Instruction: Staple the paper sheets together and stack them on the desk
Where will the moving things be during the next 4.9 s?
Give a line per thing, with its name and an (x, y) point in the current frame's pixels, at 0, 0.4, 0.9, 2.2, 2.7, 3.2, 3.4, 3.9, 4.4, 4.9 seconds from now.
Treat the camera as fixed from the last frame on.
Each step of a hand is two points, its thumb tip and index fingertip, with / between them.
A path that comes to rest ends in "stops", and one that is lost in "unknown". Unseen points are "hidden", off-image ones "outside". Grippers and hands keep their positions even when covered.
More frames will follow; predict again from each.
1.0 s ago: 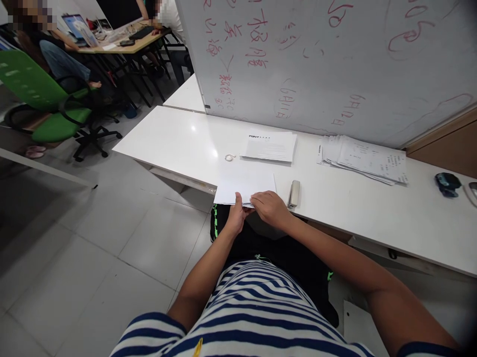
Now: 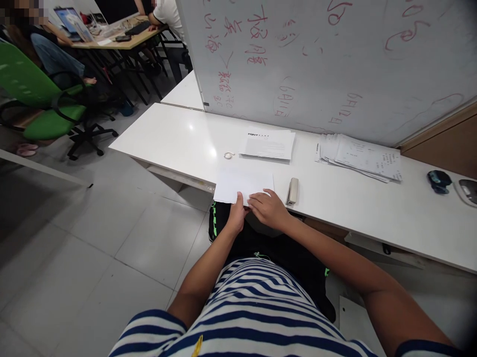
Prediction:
stack of white paper sheets: (244, 183) (273, 169) (393, 172) (365, 184) (354, 189) (355, 191) (358, 192) (354, 192) (349, 195) (346, 194)
left hand: (239, 191)/(249, 190) (258, 190)/(257, 184) (369, 171)/(364, 171) (328, 173)/(322, 175) (328, 179)/(326, 174) (332, 186)/(329, 176) (328, 186)/(325, 175) (325, 188)/(325, 178) (324, 191)/(325, 180) (332, 195)/(323, 181)
right hand: (252, 206)/(247, 204) (290, 178)/(305, 141) (372, 184)/(374, 174) (366, 207)/(362, 204) (357, 207)/(355, 196) (360, 209)/(360, 194) (368, 208)/(358, 199) (373, 209)/(359, 200) (366, 208)/(360, 199) (357, 210)/(363, 197)

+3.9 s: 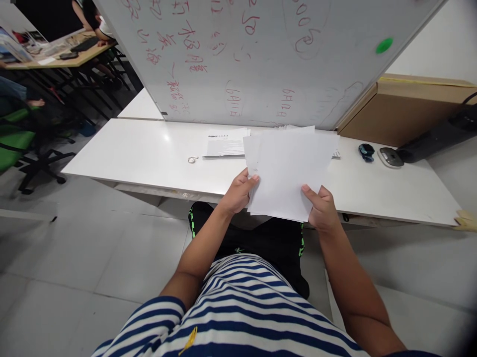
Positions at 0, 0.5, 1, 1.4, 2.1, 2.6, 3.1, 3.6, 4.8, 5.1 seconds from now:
stack of white paper sheets: (287, 174) (284, 177) (282, 176) (287, 186) (280, 187) (262, 167) (261, 168) (275, 166) (310, 184) (307, 184)
left hand: (260, 175)/(263, 166) (261, 177)/(265, 168) (267, 179)/(264, 169) (271, 186)/(270, 181) (273, 190)/(273, 184) (249, 168)/(254, 163) (251, 168)/(259, 167) (265, 178)/(262, 171) (298, 177)/(297, 174) (299, 176)/(292, 172)
right hand: (303, 185)/(297, 180) (298, 185)/(298, 179) (292, 188)/(299, 177) (299, 181)/(295, 176) (287, 189)/(283, 179) (306, 189)/(298, 176) (297, 188)/(286, 185) (294, 187)/(296, 178) (321, 183)/(321, 176) (319, 183)/(321, 182)

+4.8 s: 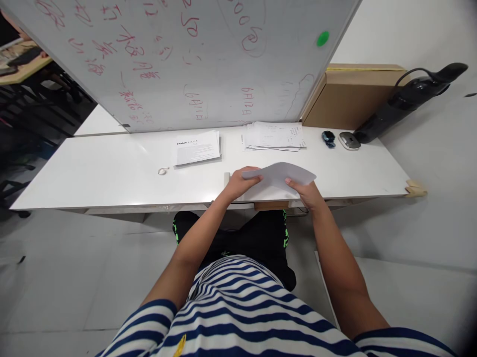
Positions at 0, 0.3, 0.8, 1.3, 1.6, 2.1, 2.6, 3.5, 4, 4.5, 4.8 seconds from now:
stack of white paper sheets: (277, 180) (275, 180) (263, 218) (254, 215) stops
beige stapler: (227, 179) (227, 179) (227, 191) hidden hidden hidden hidden hidden hidden hidden hidden
left hand: (263, 177)/(263, 173) (263, 176)/(259, 172) (238, 167)/(239, 169) (240, 172)/(240, 177) (241, 173)/(242, 179) (241, 177)/(241, 177) stops
right hand: (286, 179)/(287, 171) (285, 178)/(289, 176) (273, 215)/(273, 211) (264, 212)/(264, 208) stops

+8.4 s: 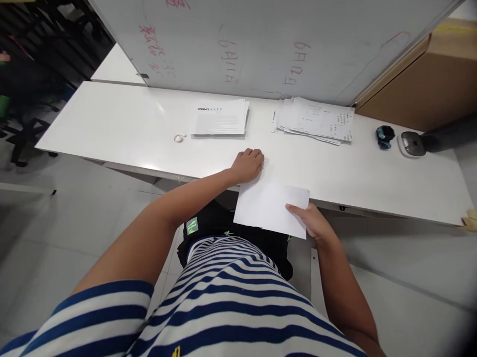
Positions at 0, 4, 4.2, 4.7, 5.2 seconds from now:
stack of white paper sheets: (271, 208) (318, 122) stops
printed sheet with PONY logo: (220, 117) (220, 117) (219, 121) (225, 122) (238, 119)
left hand: (260, 165)/(262, 162) (238, 158)/(246, 155) stops
right hand: (285, 205)/(284, 204) (256, 117)/(259, 127) (233, 123)/(244, 136) (240, 130)/(247, 134) (255, 124)/(259, 128)

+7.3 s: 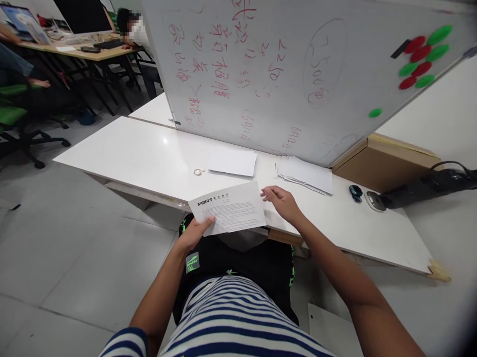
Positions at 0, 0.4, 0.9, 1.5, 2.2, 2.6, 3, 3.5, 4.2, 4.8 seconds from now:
printed sheet with PONY logo: (230, 209) (216, 225) (216, 225) (220, 225) (219, 216) (206, 227) (207, 218) stops
blank white paper sheets: (233, 162) (233, 162) (223, 161) (224, 163) (214, 167) (206, 196) (211, 198) (213, 200) stops
left hand: (214, 218)/(217, 209) (200, 231)/(203, 224) (202, 231)/(205, 226) (205, 230)/(209, 225) (204, 221)/(209, 220) (184, 213)/(205, 212) (200, 217)/(209, 218) (206, 222)/(208, 219) (207, 224)/(211, 222) (206, 223)/(211, 222)
right hand: (266, 190)/(262, 193) (233, 176)/(233, 168) (240, 176)/(239, 177) (239, 176)/(239, 177) (239, 170)/(235, 161) (228, 222)/(215, 217) (228, 228)/(217, 226) (229, 229)/(218, 227) (232, 230)/(220, 228) (229, 232)/(219, 229)

